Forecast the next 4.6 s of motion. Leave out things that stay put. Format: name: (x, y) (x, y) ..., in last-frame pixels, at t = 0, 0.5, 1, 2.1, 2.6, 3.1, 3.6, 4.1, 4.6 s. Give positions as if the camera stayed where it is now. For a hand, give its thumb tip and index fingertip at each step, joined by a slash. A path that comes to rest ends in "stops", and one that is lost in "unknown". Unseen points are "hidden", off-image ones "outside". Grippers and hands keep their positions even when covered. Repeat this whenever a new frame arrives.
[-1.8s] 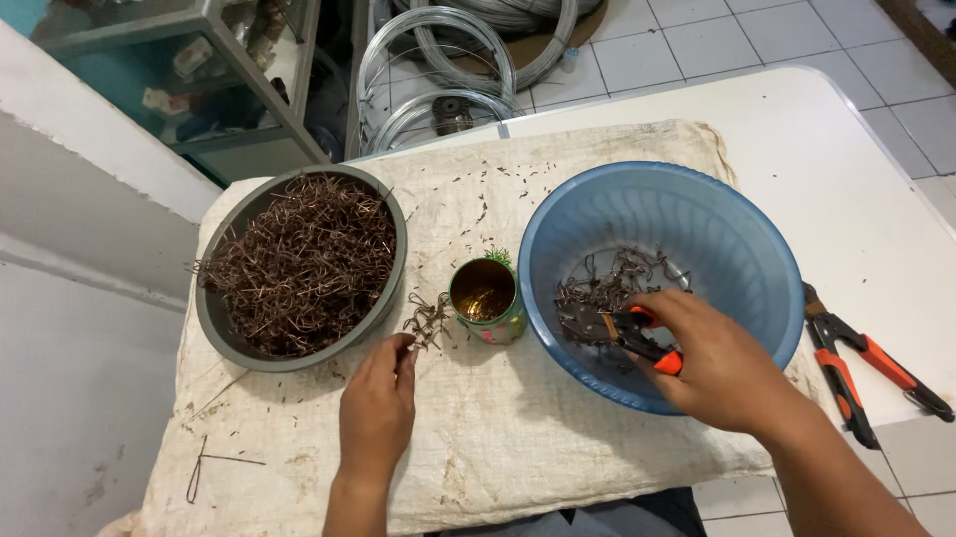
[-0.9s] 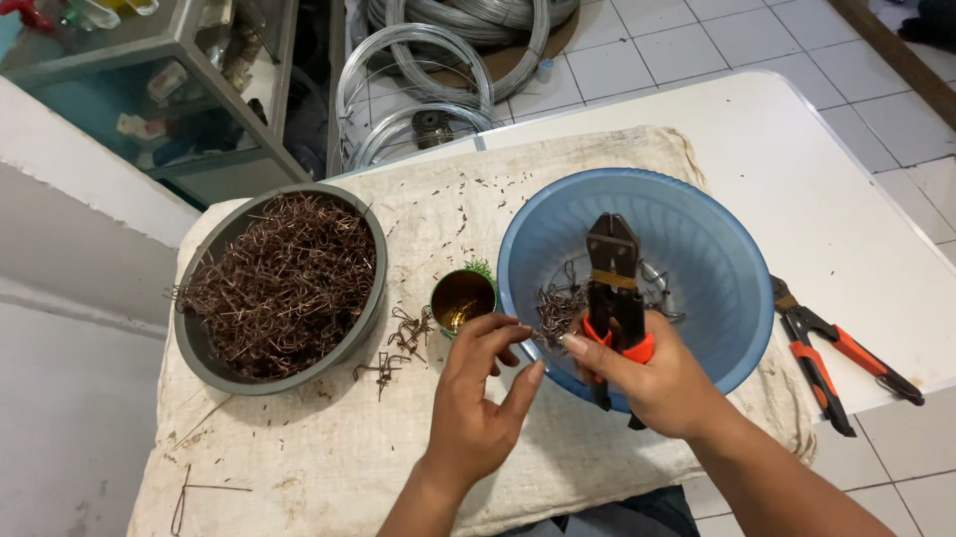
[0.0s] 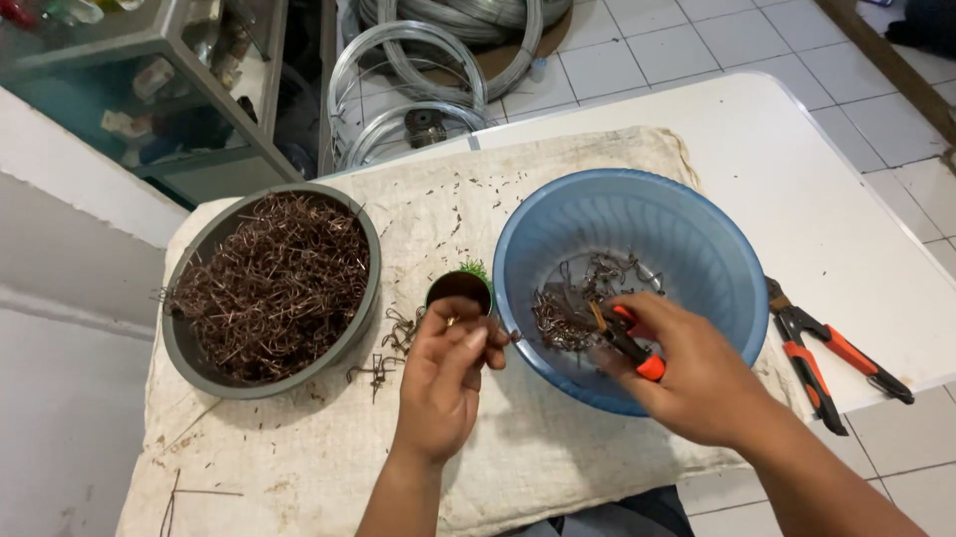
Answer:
orange and black wire cutters: (615, 331) (601, 335) (592, 337) (556, 357) (609, 345) (641, 333) (634, 331) (616, 335) (614, 337)
small bent copper wire piece: (502, 334) (496, 325) (505, 334) hidden (426, 292) (532, 298) hidden hidden hidden
left hand: (478, 338)/(477, 311) (468, 319)/(476, 317) (486, 326)/(492, 321) (431, 289)/(481, 334) (435, 251)/(472, 272) (555, 321)/(545, 293) (414, 325)/(404, 319) (412, 357)/(412, 353) (417, 347)/(414, 345)
right hand: (594, 355)/(604, 307) (642, 377)/(618, 296) (633, 376)/(604, 294) (568, 384)/(573, 371) (613, 371)/(605, 347) (632, 365)/(630, 323) (630, 356)/(630, 312) (609, 360)/(615, 317) (608, 361)/(617, 316)

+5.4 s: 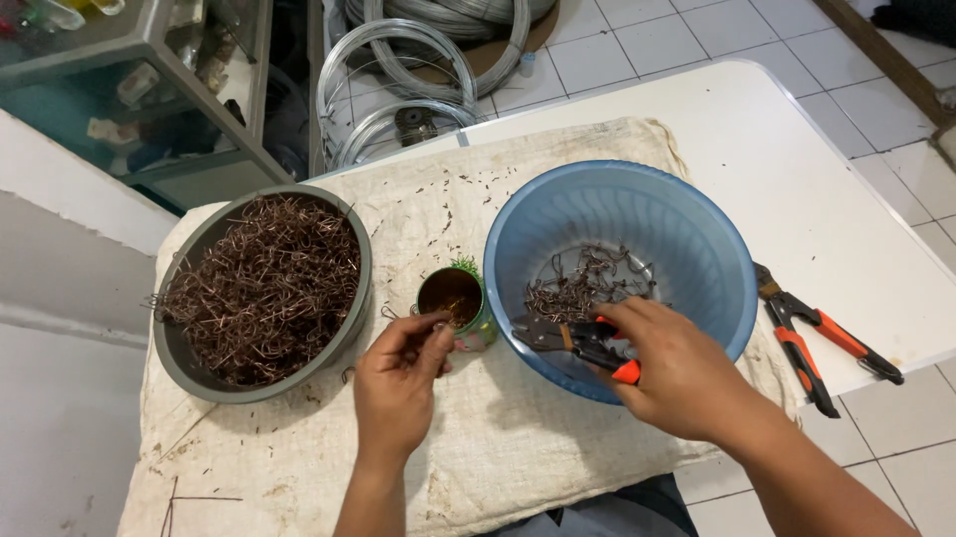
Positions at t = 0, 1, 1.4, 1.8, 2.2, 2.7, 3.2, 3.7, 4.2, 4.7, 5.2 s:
orange and black wire cutters: (587, 342) (571, 336) (575, 335) (580, 334) (576, 327) (569, 334) (552, 339) (543, 334) (607, 323) (635, 311) (615, 310)
small bent copper wire piece: (441, 330) (495, 325) (498, 321) (504, 321) (502, 317) (509, 307) (481, 302) (456, 297) (432, 292) hidden hidden
left hand: (450, 336)/(452, 320) (484, 318)/(483, 306) (487, 322)/(487, 315) (491, 322)/(496, 318) (492, 318)/(497, 318) (504, 309)/(520, 290) (448, 281)/(499, 324) (400, 273)/(446, 297) (391, 243)/(448, 261) (560, 274)/(554, 239) (420, 371)/(407, 363)
right hand: (597, 374)/(593, 308) (604, 379)/(586, 304) (608, 376)/(589, 302) (609, 374)/(596, 297) (617, 363)/(595, 286) (608, 365)/(582, 308) (583, 365)/(564, 346) (567, 368)/(560, 346) (605, 352)/(608, 330) (616, 335)/(632, 324) (604, 334)/(611, 288)

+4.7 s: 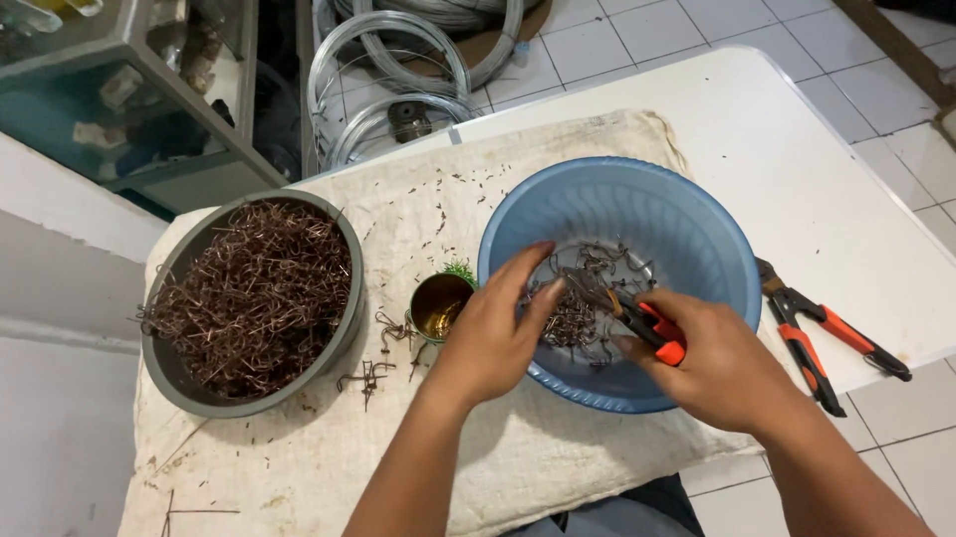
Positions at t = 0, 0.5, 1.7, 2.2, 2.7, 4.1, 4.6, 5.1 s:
orange and black wire cutters: (636, 318) (616, 315) (598, 352) (605, 317) (601, 305) (548, 336) (535, 342) (613, 313)
small bent copper wire piece: (417, 358) (414, 363) (452, 317) (498, 324) (542, 336) hidden hidden (419, 296)
left hand: (558, 285)/(551, 245) (418, 379)/(403, 370) (455, 329)/(455, 327) (501, 326)/(505, 328) (555, 347)/(547, 342) (434, 321)/(476, 304) (394, 277)/(447, 309) (433, 261)/(477, 275)
right hand: (618, 343)/(634, 330) (605, 342)/(611, 293) (566, 373)/(581, 350) (554, 349)/(568, 360) (556, 334)/(580, 359) (586, 367)/(564, 337) (555, 371)/(555, 355) (613, 341)/(614, 331)

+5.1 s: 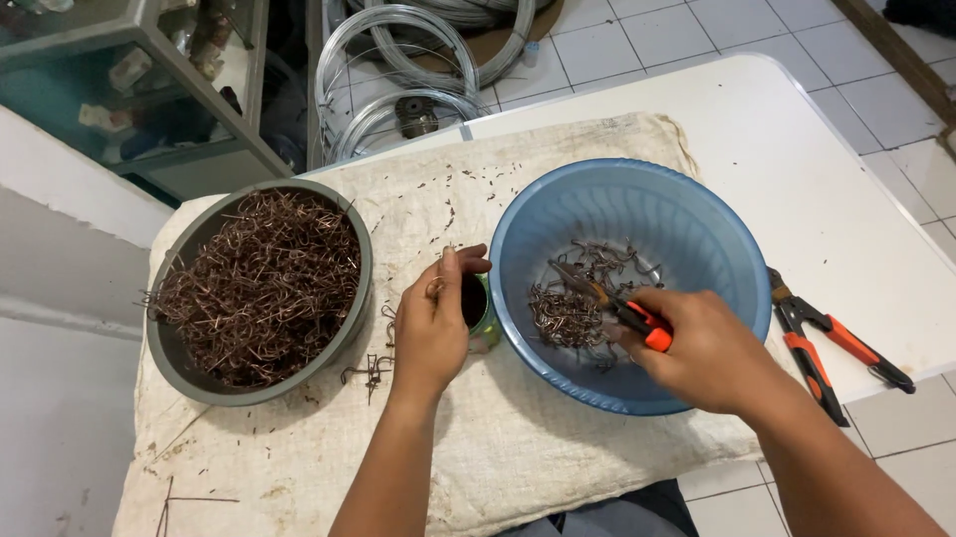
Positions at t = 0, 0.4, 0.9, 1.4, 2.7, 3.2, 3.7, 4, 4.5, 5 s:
orange and black wire cutters: (624, 312) (656, 300) (618, 311) (620, 315) (620, 307) (657, 282) (629, 293) (629, 313) (595, 331) (591, 329)
small bent copper wire piece: hidden hidden (399, 323) (395, 326) (512, 336) (511, 326) (547, 330) (507, 305) (512, 318) (510, 321)
left hand: (449, 253)/(490, 269) (576, 310)/(546, 257) (415, 351)/(404, 347) (402, 344)/(400, 347) (499, 335)/(508, 330) (518, 335)/(514, 313) (533, 332)/(532, 334) (493, 323)/(494, 307) (480, 309)/(486, 275) (483, 317)/(490, 288)
right hand: (624, 340)/(624, 330) (641, 321)/(661, 333) (611, 338)/(617, 291) (613, 346)/(622, 297) (573, 335)/(581, 345) (578, 313)/(591, 302) (569, 333)/(565, 314) (600, 343)/(603, 300) (615, 368)/(605, 311) (630, 367)/(606, 300)

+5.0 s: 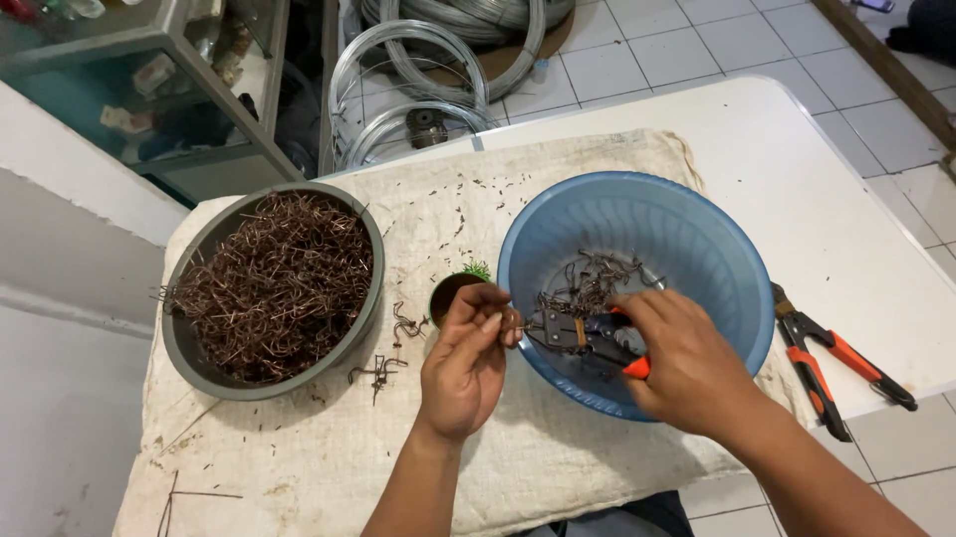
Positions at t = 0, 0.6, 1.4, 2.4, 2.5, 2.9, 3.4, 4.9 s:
orange and black wire cutters: (597, 337) (587, 331) (563, 355) (641, 321) (651, 317) (709, 290) (729, 273) (671, 314)
left hand: (494, 320)/(502, 292) (482, 323)/(487, 299) (467, 287)/(497, 334) (469, 258)/(489, 269) (499, 263)/(504, 266) (557, 315)/(546, 284) (415, 354)/(414, 330) (453, 393)/(453, 376)
right hand: (635, 375)/(613, 308) (621, 366)/(605, 303) (595, 381)/(580, 375) (630, 347)/(636, 318) (639, 349)/(639, 312) (672, 314)/(664, 284) (731, 295)/(675, 265) (647, 338)/(657, 337)

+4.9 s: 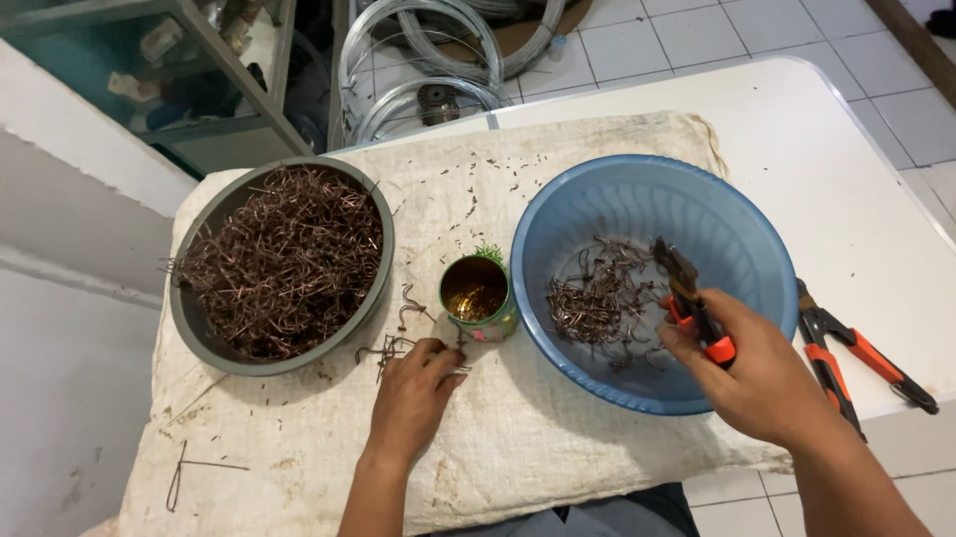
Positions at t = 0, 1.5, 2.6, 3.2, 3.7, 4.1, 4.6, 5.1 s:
orange and black wire cutters: (690, 306) (603, 341) (595, 327) (652, 316) (652, 311) (622, 321) (628, 325) (617, 340)
small bent copper wire piece: (459, 355) (522, 333) hidden (522, 277) hidden hidden hidden hidden
small bent copper wire piece: (411, 306) (411, 306) (411, 306) (411, 306) (411, 306) (411, 306) (435, 307) (552, 331)
left hand: (460, 377)/(461, 359) (502, 312)/(518, 326) (436, 246)/(481, 270) (553, 283)/(550, 252) (431, 292)/(431, 281) (417, 329)/(435, 298) (436, 309)/(438, 302) (547, 352)/(549, 313)
right hand: (664, 330)/(674, 329) (645, 373)/(622, 305) (610, 360)/(607, 339) (653, 342)/(658, 327) (660, 348)/(663, 295) (647, 356)/(640, 299) (648, 360)/(647, 303) (590, 363)/(590, 345)

